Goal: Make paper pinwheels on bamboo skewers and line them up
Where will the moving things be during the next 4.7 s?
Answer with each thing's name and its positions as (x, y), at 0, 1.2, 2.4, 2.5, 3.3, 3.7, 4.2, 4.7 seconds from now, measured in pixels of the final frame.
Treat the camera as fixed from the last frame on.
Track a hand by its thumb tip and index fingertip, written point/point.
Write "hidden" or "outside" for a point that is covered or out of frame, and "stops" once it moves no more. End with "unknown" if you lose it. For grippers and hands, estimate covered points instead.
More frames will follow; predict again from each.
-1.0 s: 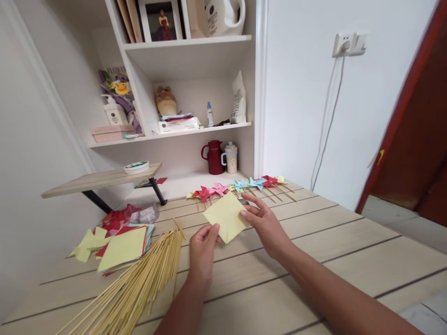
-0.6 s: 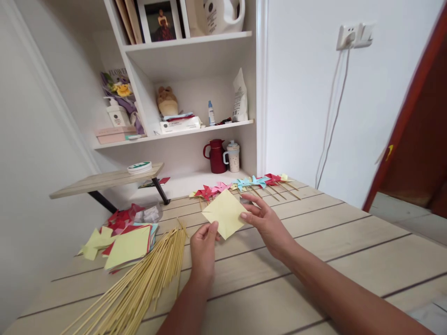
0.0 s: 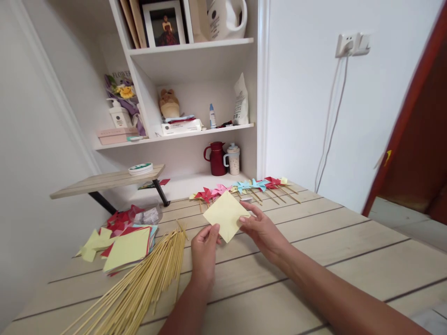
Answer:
pale yellow paper pinwheel piece: (226, 216) (230, 227) (236, 237) (235, 237) (223, 229) (220, 228) (222, 228) (224, 228)
left hand: (220, 224)/(222, 237) (227, 227)/(230, 224) (232, 230)/(236, 228) (232, 231)/(235, 231) (216, 223)/(220, 220) stops
right hand: (241, 218)/(240, 204) (237, 225)/(235, 212) (243, 233)/(236, 218) (241, 233)/(235, 219) (238, 235)/(232, 228) (237, 238)/(229, 229) (238, 229)/(233, 214) (235, 243)/(225, 228)

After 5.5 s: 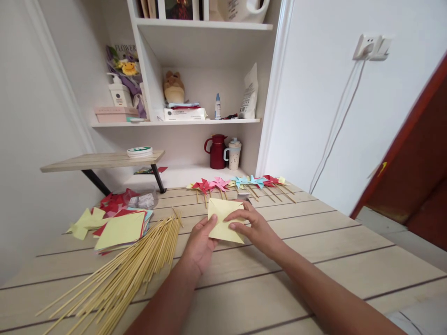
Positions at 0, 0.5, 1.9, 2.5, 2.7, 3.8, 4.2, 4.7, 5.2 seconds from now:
pale yellow paper pinwheel piece: (226, 219) (222, 217) (222, 220) (229, 226) (231, 227) (229, 219) (228, 220) stops
left hand: (220, 215)/(222, 213) (216, 214)/(218, 211) (229, 221)/(228, 216) (233, 226)/(232, 226) (235, 227)/(234, 229) (230, 219)/(229, 218) stops
right hand: (229, 224)/(226, 223) (228, 233)/(226, 230) (228, 226)/(233, 231) (232, 223)/(231, 219) (232, 224)/(233, 226) (233, 215)/(230, 214) (234, 212)/(230, 215) (235, 210)/(231, 219) (230, 217)/(228, 219)

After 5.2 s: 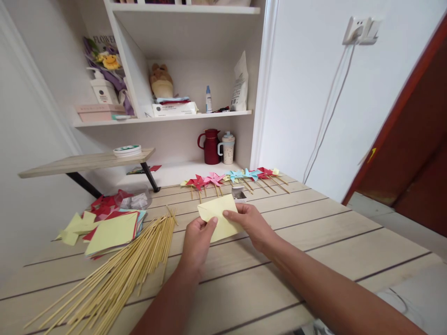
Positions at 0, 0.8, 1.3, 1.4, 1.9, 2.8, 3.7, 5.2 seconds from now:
pale yellow paper pinwheel piece: (219, 217) (223, 219) (219, 218) (213, 215) (208, 215) (208, 214) (213, 216) (211, 216)
left hand: (220, 217)/(220, 214) (222, 215)/(222, 211) (218, 215)/(218, 211) (213, 213)/(213, 210) (206, 212)/(207, 208) (209, 212)/(209, 208) (213, 214)/(214, 211) (212, 214)/(213, 211)
right hand: (223, 212)/(221, 214) (222, 211)/(221, 213) (225, 207)/(224, 208) (229, 204)/(230, 200) (226, 222)/(223, 215) (221, 226)/(216, 213) (220, 229)/(217, 228) (221, 226)/(221, 225)

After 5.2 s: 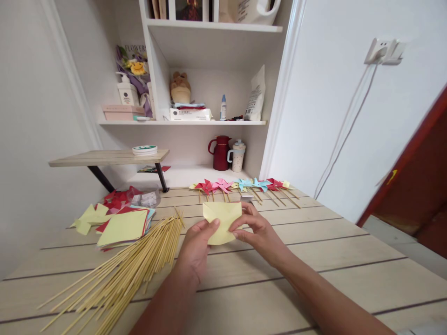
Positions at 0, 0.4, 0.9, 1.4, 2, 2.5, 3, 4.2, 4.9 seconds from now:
pale yellow paper pinwheel piece: (222, 221) (224, 221) (224, 222) (224, 222) (225, 222) (231, 229) (241, 215) (234, 222) (234, 222)
left hand: (223, 220)/(223, 216) (226, 221)/(225, 218) (227, 221)/(226, 217) (227, 220)/(226, 218) (225, 225)/(227, 230) (227, 229)/(235, 231) (213, 208)/(197, 198) (233, 221)/(232, 215) (235, 220)/(232, 216)
right hand: (232, 233)/(231, 232) (229, 232)/(230, 236) (232, 225)/(235, 231) (233, 224)/(237, 231) (240, 217)/(239, 205) (234, 226)/(234, 229) (242, 212)/(239, 213) (236, 221)/(232, 218) (236, 221)/(231, 217)

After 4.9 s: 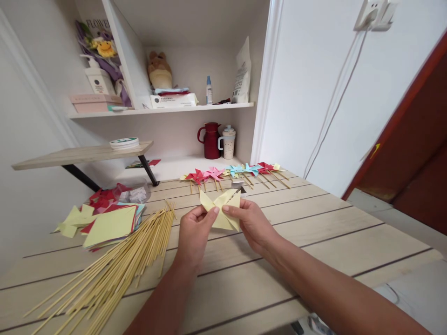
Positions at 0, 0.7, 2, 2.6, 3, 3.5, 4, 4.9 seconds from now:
pale yellow paper pinwheel piece: (221, 209) (208, 212) (213, 209) (210, 209) (214, 210) (215, 210) (216, 209) (218, 215)
left hand: (222, 208)/(220, 204) (207, 206)/(209, 205) (212, 207)/(214, 205) (211, 207)/(210, 204) (217, 209)/(214, 205) (216, 208)/(215, 205) (217, 208)/(216, 206) (217, 216)/(220, 221)
right hand: (223, 208)/(219, 205) (223, 215)/(216, 214) (216, 216)/(220, 222) (219, 213)/(221, 217) (220, 213)/(224, 218) (221, 213)/(226, 219) (221, 211)/(226, 218) (219, 216)/(218, 201)

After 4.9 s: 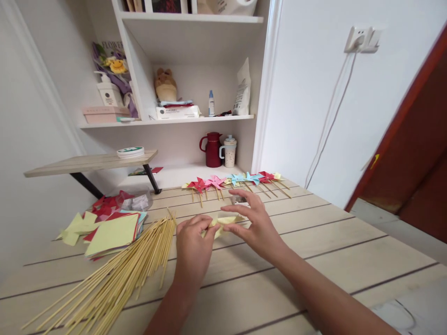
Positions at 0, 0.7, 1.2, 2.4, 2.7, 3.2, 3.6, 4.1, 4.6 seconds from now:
pale yellow paper pinwheel piece: (221, 224) (229, 212) (223, 217) (215, 220) (208, 219) stops
left hand: (220, 225)/(223, 230) (194, 204)/(185, 195) (221, 216)/(220, 211) (216, 218)/(214, 219) (209, 217)/(208, 220) stops
right hand: (222, 225)/(221, 210) (230, 211)/(232, 215) (226, 217)/(231, 221) (227, 212)/(224, 208) (233, 213)/(232, 213) (230, 218)/(226, 219) (232, 214)/(229, 215) (225, 227)/(222, 224) (231, 212)/(227, 232)

